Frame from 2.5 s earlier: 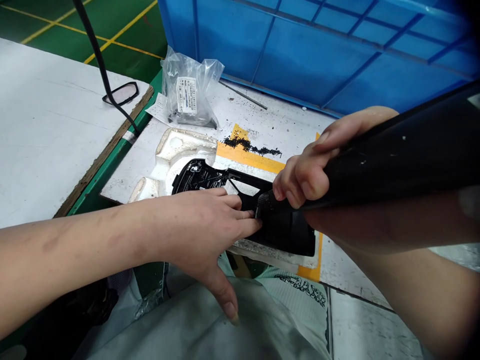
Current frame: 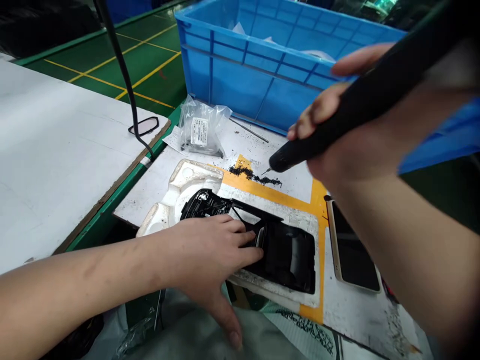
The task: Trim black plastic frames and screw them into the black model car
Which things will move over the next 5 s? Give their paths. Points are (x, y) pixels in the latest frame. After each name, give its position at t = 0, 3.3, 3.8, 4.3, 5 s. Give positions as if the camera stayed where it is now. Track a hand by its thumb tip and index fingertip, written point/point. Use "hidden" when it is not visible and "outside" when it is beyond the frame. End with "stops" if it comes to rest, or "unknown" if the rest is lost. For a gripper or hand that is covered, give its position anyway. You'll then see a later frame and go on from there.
black model car body: (251, 240) (243, 242) (243, 242) (242, 251) (249, 239)
left hand: (238, 348)/(266, 256) (236, 199)/(234, 202) (238, 200)/(232, 207) (245, 256)/(241, 204) (237, 275)/(251, 218)

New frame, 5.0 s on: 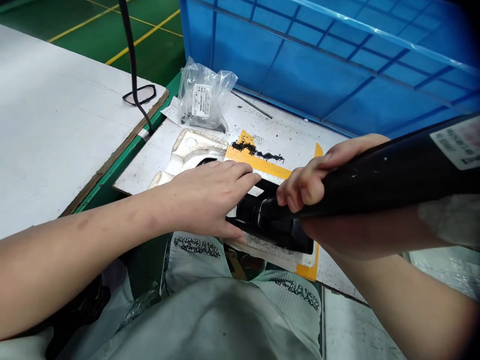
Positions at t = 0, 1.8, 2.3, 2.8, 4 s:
black model car body: (253, 207) (262, 211) hidden hidden (348, 273)
left hand: (242, 239)/(257, 187) (237, 234)/(260, 174) unknown

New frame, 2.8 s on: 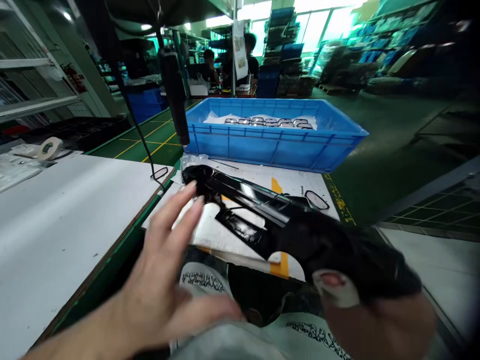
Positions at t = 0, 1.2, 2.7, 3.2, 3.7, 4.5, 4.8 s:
black model car body: (281, 222) (254, 231) (244, 232) (244, 230) (243, 233) (241, 232) (238, 233)
left hand: (230, 295)/(204, 199) (256, 255)/(227, 219) (254, 244)/(236, 240) (253, 242)/(237, 239) (256, 246)/(237, 238) (234, 227)/(236, 238) (230, 229)/(236, 233)
right hand: (305, 270)/(318, 223) (264, 250)/(266, 229) (255, 237)/(246, 227) (254, 233)/(243, 228) (259, 235)/(249, 229) (263, 227)/(261, 226) (255, 253)/(255, 267)

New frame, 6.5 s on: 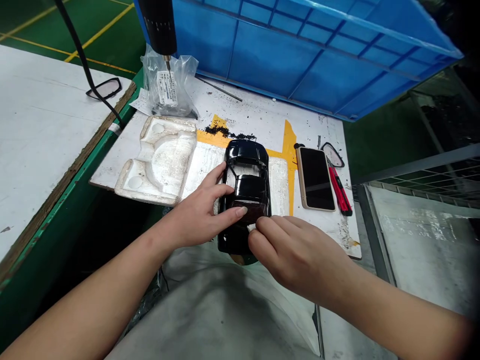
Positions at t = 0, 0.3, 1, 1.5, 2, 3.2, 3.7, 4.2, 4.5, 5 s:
black model car body: (246, 196) (246, 196) (245, 196) (245, 193) (248, 183) (245, 190) (246, 194) (248, 192) (247, 192) (247, 196)
left hand: (245, 210)/(237, 196) (244, 211)/(237, 196) (248, 215)/(240, 195) (254, 204)/(240, 201) (256, 201)/(239, 206) (260, 209)/(237, 207) (261, 210)/(234, 206) (262, 212)/(238, 206) (262, 213)/(237, 204) (241, 193)/(240, 202)
right hand: (261, 235)/(264, 251) (263, 239)/(266, 255) (254, 195)/(248, 180) (261, 193)/(260, 185) (270, 198)/(263, 192) (268, 200)/(262, 192) (266, 195)/(257, 190) (267, 202)/(258, 194) (272, 197)/(259, 190) (263, 203)/(245, 184)

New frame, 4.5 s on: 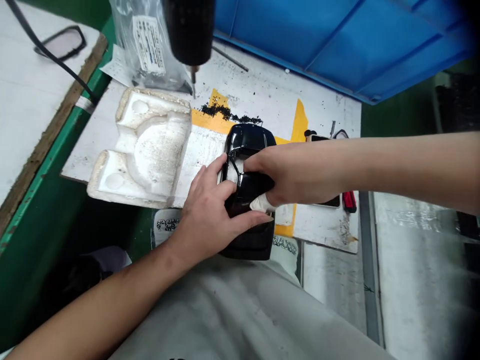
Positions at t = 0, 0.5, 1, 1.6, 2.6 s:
black model car body: (249, 190) (249, 195) (248, 200) stops
left hand: (265, 216)/(237, 204) (243, 193)/(241, 202) (245, 204)/(245, 199) (259, 236)/(247, 195) (257, 236)/(245, 200)
right hand: (277, 196)/(263, 188) (267, 204)/(247, 179) (281, 240)/(277, 253) (275, 250)/(272, 267) (268, 242)/(261, 244)

